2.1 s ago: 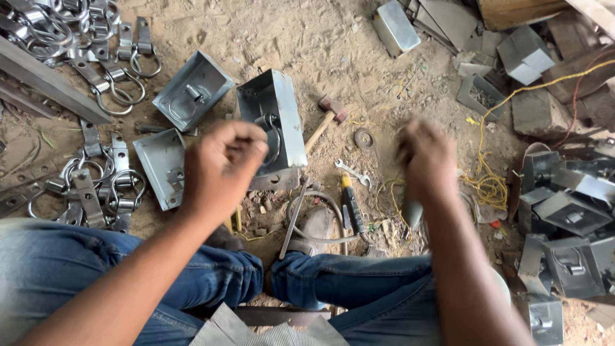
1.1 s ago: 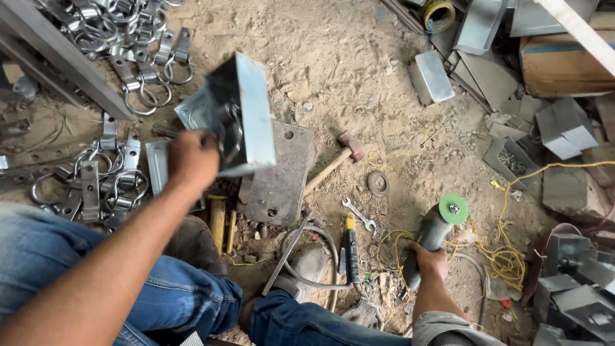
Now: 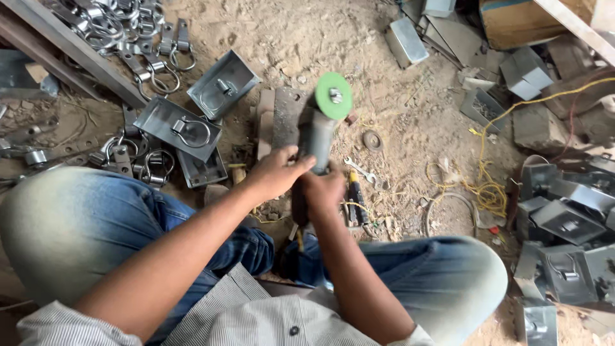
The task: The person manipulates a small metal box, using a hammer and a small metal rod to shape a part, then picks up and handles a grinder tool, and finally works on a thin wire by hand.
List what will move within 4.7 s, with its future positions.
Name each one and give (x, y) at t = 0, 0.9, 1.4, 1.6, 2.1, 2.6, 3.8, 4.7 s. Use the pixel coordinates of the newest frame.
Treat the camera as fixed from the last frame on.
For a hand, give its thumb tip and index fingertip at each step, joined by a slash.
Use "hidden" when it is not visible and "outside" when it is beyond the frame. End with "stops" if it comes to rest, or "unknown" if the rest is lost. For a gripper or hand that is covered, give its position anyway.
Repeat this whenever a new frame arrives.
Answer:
angle grinder with green disc: (315, 144) (303, 140) (306, 145) (305, 146) (319, 145) (327, 142) (299, 120) (302, 122)
left hand: (309, 157)/(295, 150) (294, 161)/(282, 126) (297, 170)/(280, 126) (296, 174)/(275, 133) (304, 164)/(312, 150) (310, 178)/(322, 153) (275, 173)/(270, 131) (276, 177)/(268, 131)
right hand: (300, 166)/(318, 161) (271, 178)/(296, 161) (285, 178)/(290, 167) (289, 180)/(288, 174) (332, 157)/(311, 152) (338, 154)/(312, 148) (357, 123)/(358, 118) (357, 125)/(357, 121)

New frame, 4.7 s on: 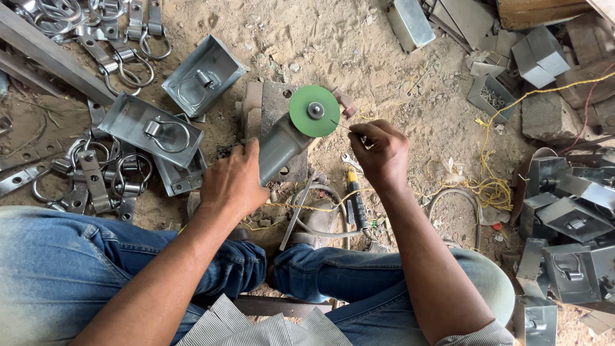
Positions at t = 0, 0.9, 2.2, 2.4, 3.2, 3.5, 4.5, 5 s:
thin metal wire: (346, 129) (343, 130) (342, 142) (341, 142) (341, 139) (340, 139) (340, 144) (339, 144)
right hand: (352, 132)/(352, 128) (349, 134)/(350, 131) (345, 143)/(342, 149) (345, 142)/(342, 150) (344, 143)/(347, 149) (344, 143)/(346, 149) stops

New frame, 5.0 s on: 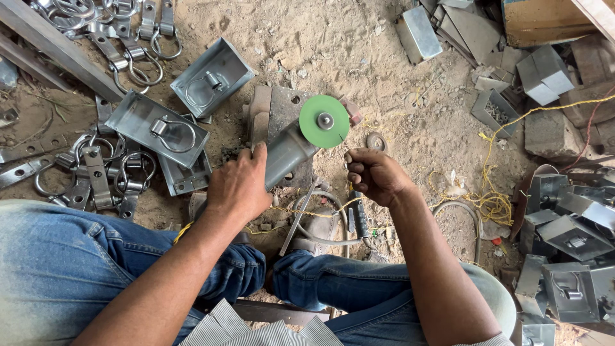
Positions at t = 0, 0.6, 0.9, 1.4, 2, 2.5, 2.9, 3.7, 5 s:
thin metal wire: (347, 150) (345, 148) (344, 149) (344, 148) (349, 139) (349, 140) (344, 143) (345, 150) (368, 164)
right hand: (352, 151)/(353, 160) (351, 151)/(352, 161) (349, 152)/(347, 160) (350, 153)/(348, 158) (357, 142)/(359, 146) (354, 144)/(358, 148) (350, 147)/(354, 151) (349, 153)/(344, 162) (370, 172)/(365, 169)

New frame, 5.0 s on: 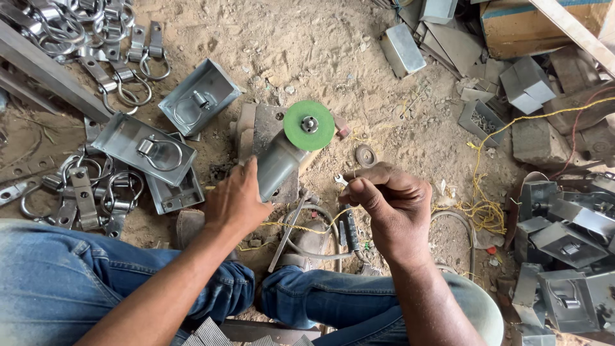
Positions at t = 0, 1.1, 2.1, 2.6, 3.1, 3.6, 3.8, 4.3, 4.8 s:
thin metal wire: (354, 179) (356, 176) (330, 188) (334, 196) (330, 208) stops
left hand: (263, 205)/(249, 155) (278, 205)/(256, 147) (319, 192)/(315, 181) (296, 171)/(297, 168) (323, 199)/(322, 192) (323, 204)/(321, 195) stops
right hand: (355, 186)/(352, 183) (360, 178)/(368, 177) (338, 193)/(348, 189) (338, 194)/(344, 190) (331, 210)/(318, 211) (327, 214)/(309, 220) (327, 215)/(310, 219) (328, 218)/(317, 214) (327, 208)/(329, 194)

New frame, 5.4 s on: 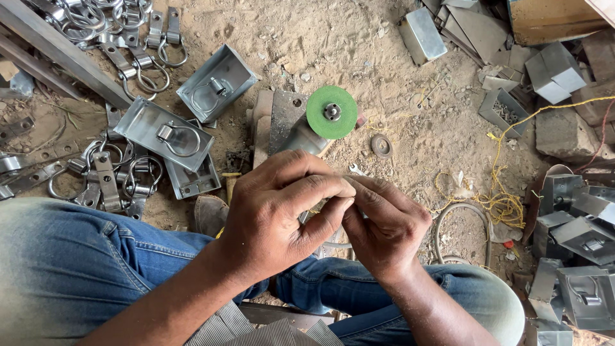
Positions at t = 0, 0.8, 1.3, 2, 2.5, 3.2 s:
angle grinder with green disc: (304, 142) (304, 142) (304, 142) (289, 151) (308, 167) (311, 163)
thin metal wire: (351, 195) (341, 188) (350, 172) hidden hidden hidden
left hand: (347, 201)/(344, 186) (332, 181)/(330, 178) (315, 177)/(311, 160) (289, 192)/(270, 148) (317, 206)/(325, 185) (321, 215)/(326, 180)
right hand: (339, 197)/(344, 177) (345, 200)/(345, 190) (356, 176)/(358, 173) (342, 161)/(342, 165) (341, 163)/(322, 160) (348, 154)/(314, 157)

